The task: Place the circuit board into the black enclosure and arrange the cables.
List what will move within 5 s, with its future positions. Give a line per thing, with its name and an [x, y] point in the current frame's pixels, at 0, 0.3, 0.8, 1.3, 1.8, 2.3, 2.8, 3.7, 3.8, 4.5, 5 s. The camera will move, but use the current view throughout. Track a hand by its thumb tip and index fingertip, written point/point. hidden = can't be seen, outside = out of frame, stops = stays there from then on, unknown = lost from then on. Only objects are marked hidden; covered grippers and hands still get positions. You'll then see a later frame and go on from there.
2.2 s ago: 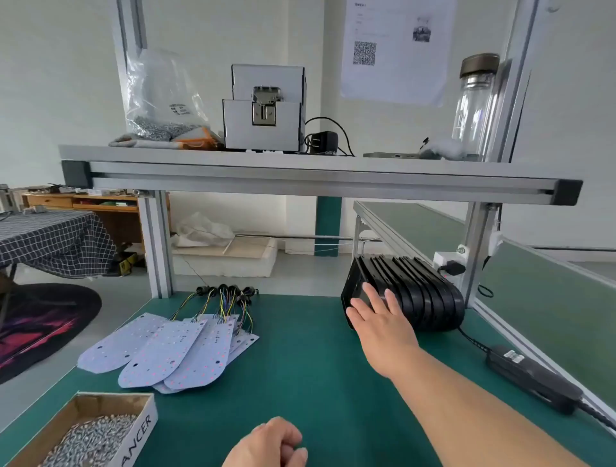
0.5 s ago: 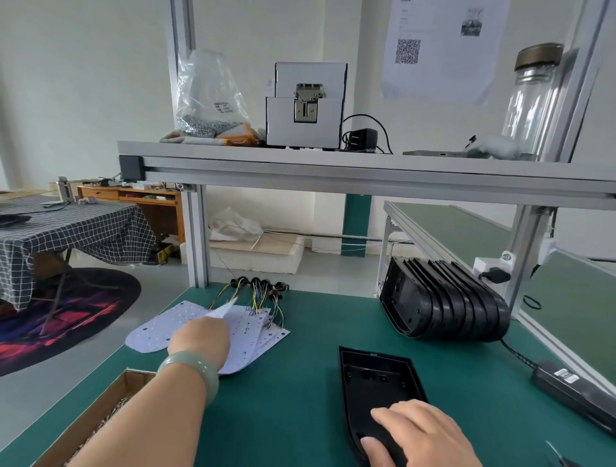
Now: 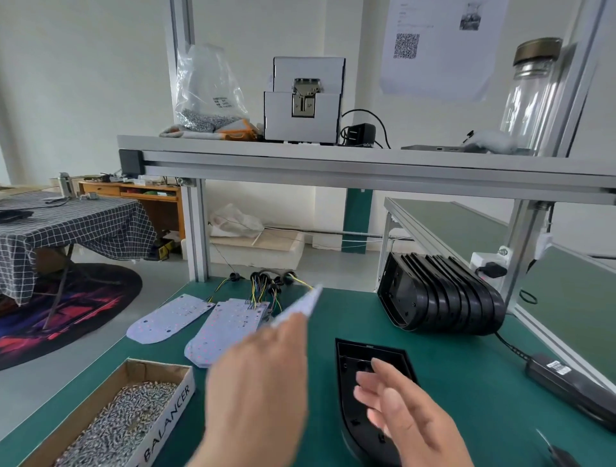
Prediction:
black plastic enclosure: [371, 397] [371, 397] [371, 397] [371, 397] [371, 397] [371, 397] [371, 397] [413, 375] [418, 370] [419, 355] [414, 349]
white LED circuit board with cable: [294, 310] [342, 338] [450, 401] [454, 416] [386, 399] [343, 347] [324, 347] [344, 348] [350, 345] [303, 326] [307, 327]

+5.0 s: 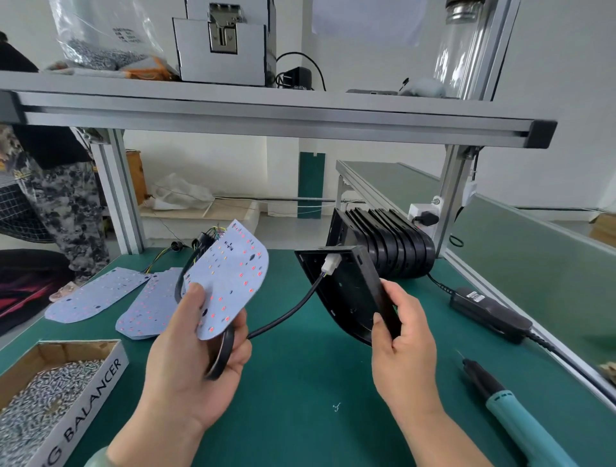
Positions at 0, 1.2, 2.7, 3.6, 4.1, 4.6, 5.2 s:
black plastic enclosure: [348, 293] [313, 358] [352, 371] [375, 345] [345, 345] [327, 327] [298, 321]
white LED circuit board with cable: [226, 277] [262, 288] [297, 339] [311, 349] [282, 325] [270, 317] [240, 315]
left hand: [208, 284]/[221, 289] [245, 301]/[271, 283] [289, 333]/[308, 327] [305, 376]/[315, 346] [281, 345]/[288, 333] [264, 340]/[283, 323] [228, 324]/[249, 309]
right hand: [374, 317]/[377, 280] [326, 341]/[323, 328] [338, 317]/[334, 299] [347, 315]/[345, 333] [369, 326]/[363, 325] [333, 322]/[315, 291] [379, 321]/[391, 299]

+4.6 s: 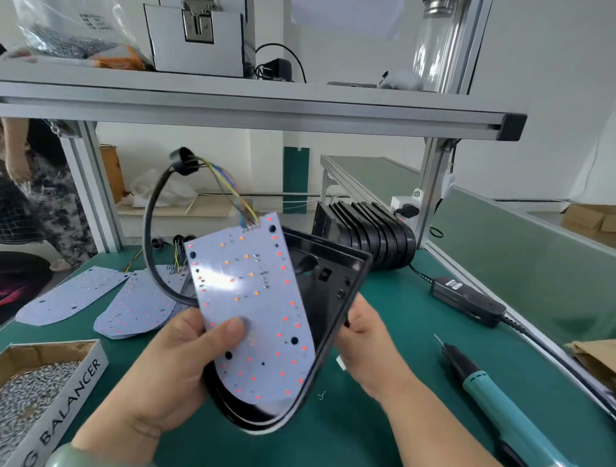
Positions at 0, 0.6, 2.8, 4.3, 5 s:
black plastic enclosure: [310, 318] [281, 312] [337, 361] [338, 395] [339, 374]
white LED circuit board with cable: [252, 310] [222, 309] [277, 361] [283, 384] [276, 367]
left hand: [246, 332]/[266, 316] [210, 318]/[232, 302] [267, 319]/[287, 334] [283, 331]/[299, 347] [272, 325]/[285, 343]
right hand: [317, 314]/[298, 284] [362, 311]/[374, 290] [335, 331]/[330, 326] [324, 313]/[357, 323] [313, 305]/[335, 301]

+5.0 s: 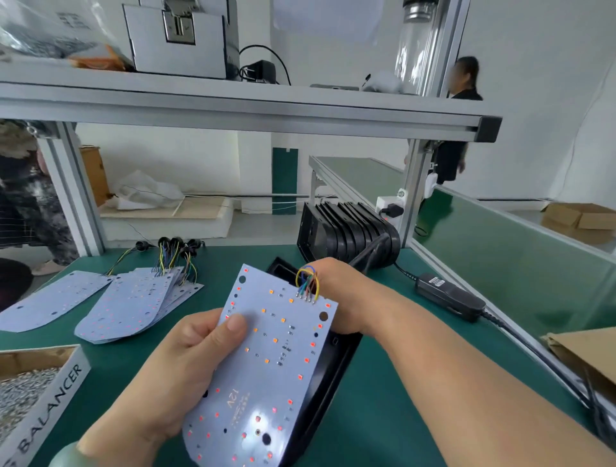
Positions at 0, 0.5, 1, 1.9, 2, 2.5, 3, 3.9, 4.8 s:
black plastic enclosure: [322, 371] [317, 371] [308, 382] [296, 366] [303, 366] [289, 343] [268, 338] [263, 360] [287, 333]
white LED circuit board with cable: [260, 366] [251, 373] [249, 373] [235, 368] [242, 367] [251, 339] [267, 332] [263, 356] [280, 332]
left hand: [255, 324]/[269, 342] [249, 324]/[261, 348] [244, 322]/[244, 365] [223, 319]/[251, 330] [226, 316]/[254, 328] [218, 294]/[223, 334] [255, 310]/[248, 293] [248, 287]/[242, 284] [257, 312]/[259, 317]
right hand: [297, 305]/[318, 299] [292, 318]/[295, 329] [281, 319]/[290, 327] [283, 332]/[267, 320] [307, 325]/[299, 329] [311, 283]/[267, 292] [290, 301]/[275, 305] [291, 298]/[281, 298] [303, 281]/[303, 286]

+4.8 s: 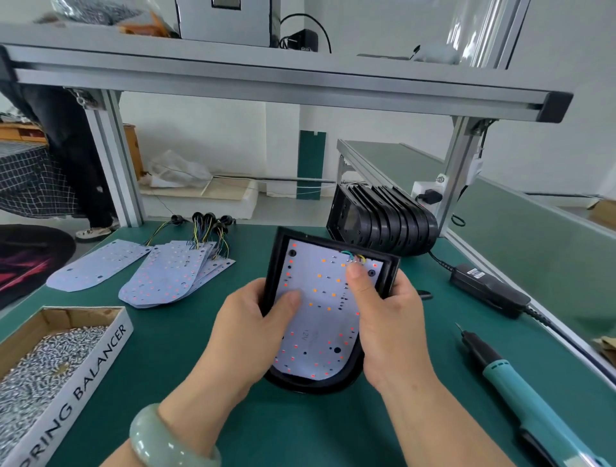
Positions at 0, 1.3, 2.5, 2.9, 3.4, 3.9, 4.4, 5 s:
black plastic enclosure: [324, 311] [300, 281] [253, 279] [231, 286] [250, 278] [216, 309] [256, 284] [284, 283]
left hand: [293, 289]/[295, 294] [310, 298]/[307, 299] [296, 296]/[306, 330] [300, 298]/[327, 306] [309, 263]/[323, 274] [283, 276]/[320, 294] [297, 255]/[322, 280] [300, 300]/[276, 342]
right hand: [344, 260]/[344, 264] [314, 290]/[313, 295] [298, 321]/[308, 338] [296, 311]/[294, 322] [308, 332]/[321, 362] [306, 320]/[313, 368] [320, 337]/[345, 374] [323, 298]/[311, 301]

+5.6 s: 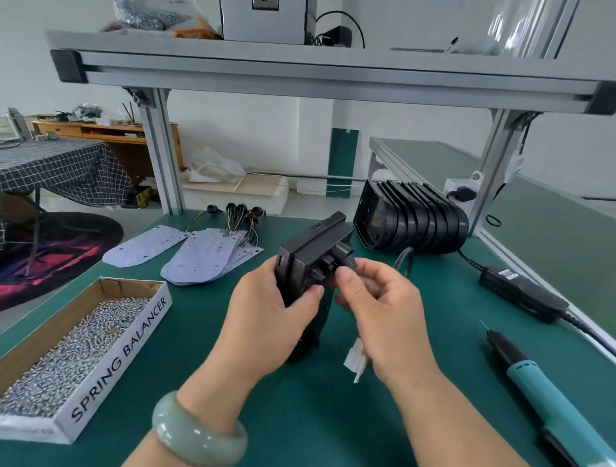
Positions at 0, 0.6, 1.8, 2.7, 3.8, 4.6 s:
black plastic enclosure: [310, 274] [316, 277] [327, 298] [284, 289] hidden [327, 343]
white LED circuit board with cable: hidden hidden [327, 291] [284, 289] hidden [328, 343]
left hand: [316, 285]/[315, 277] [319, 300]/[320, 282] [325, 288]/[313, 241] [268, 281]/[278, 288] unknown
right hand: [336, 268]/[337, 264] [341, 272]/[345, 257] [375, 283]/[364, 301] [370, 315]/[343, 287] unknown

